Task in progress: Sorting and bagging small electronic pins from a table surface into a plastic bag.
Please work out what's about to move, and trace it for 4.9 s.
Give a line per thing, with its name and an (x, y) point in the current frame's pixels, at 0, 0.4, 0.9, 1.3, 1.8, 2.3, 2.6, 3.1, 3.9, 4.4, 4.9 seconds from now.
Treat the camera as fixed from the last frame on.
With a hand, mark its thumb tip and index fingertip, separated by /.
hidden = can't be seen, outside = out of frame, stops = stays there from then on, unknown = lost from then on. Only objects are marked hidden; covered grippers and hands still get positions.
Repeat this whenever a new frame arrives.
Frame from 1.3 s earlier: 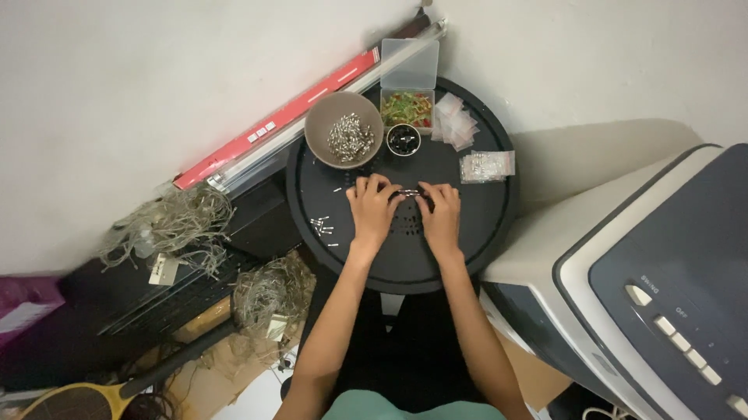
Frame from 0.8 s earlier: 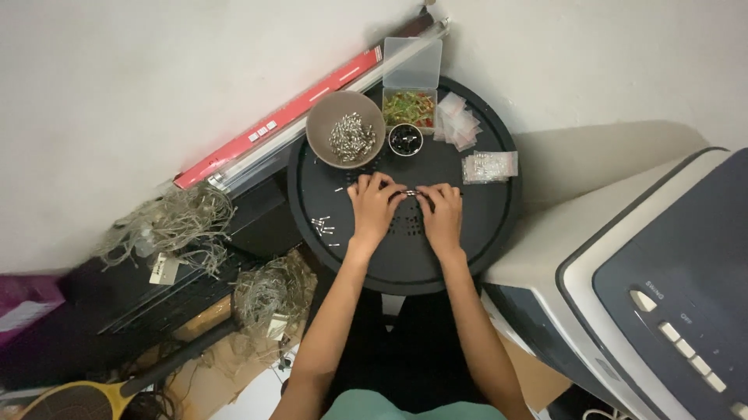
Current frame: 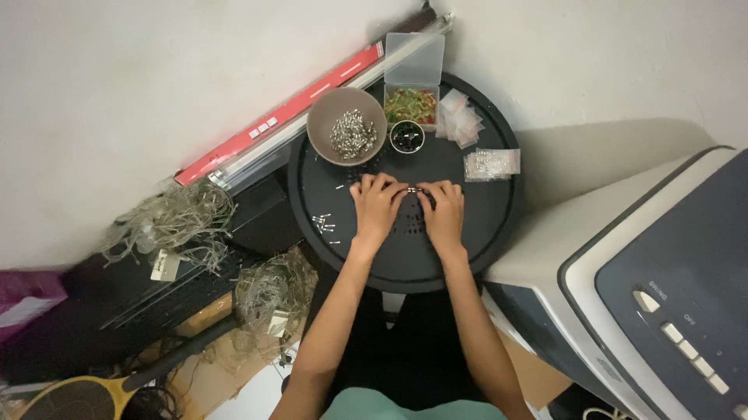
small silver pin: hidden hidden hidden hidden hidden (319, 216) (319, 214) (325, 208) (416, 197) stops
left hand: (404, 188)/(406, 187) (407, 191)/(408, 190) (406, 192)/(406, 190) (400, 190)/(398, 187) (304, 198)/(305, 196) (310, 215)/(313, 204) (312, 215)/(311, 210) (315, 210)/(312, 212) (407, 199)/(402, 200) (407, 198)/(402, 192) (406, 194)/(403, 186)
right hand: (420, 194)/(418, 189) (420, 194)/(420, 189) (418, 194)/(420, 188) (418, 194)/(423, 184) (350, 212)/(347, 209) (326, 216)/(323, 212) (327, 213)/(325, 213) (335, 207)/(331, 206) (427, 198)/(427, 197) (421, 199)/(424, 189) (419, 196)/(419, 189)

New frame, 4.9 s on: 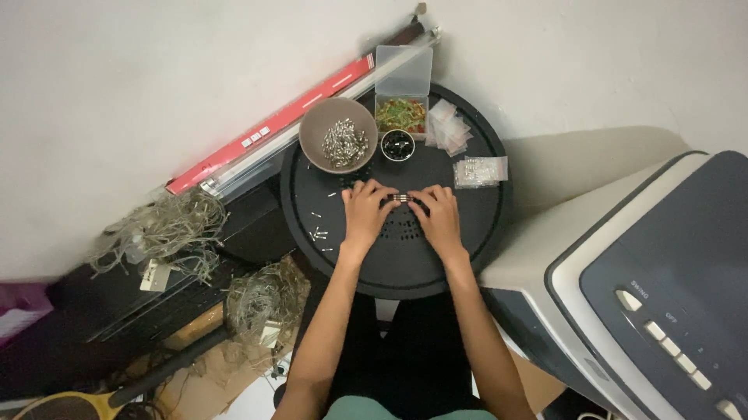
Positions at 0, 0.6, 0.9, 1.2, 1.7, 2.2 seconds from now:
left hand: (397, 201)/(394, 193) (399, 203)/(396, 196) (397, 202)/(393, 192) (372, 198)/(372, 201) (302, 214)/(303, 208) (307, 218)/(305, 216)
right hand: (410, 203)/(410, 195) (409, 203)/(409, 195) (408, 202)/(410, 189) (407, 197)/(407, 186) (322, 232)/(320, 230) (318, 235)/(316, 233)

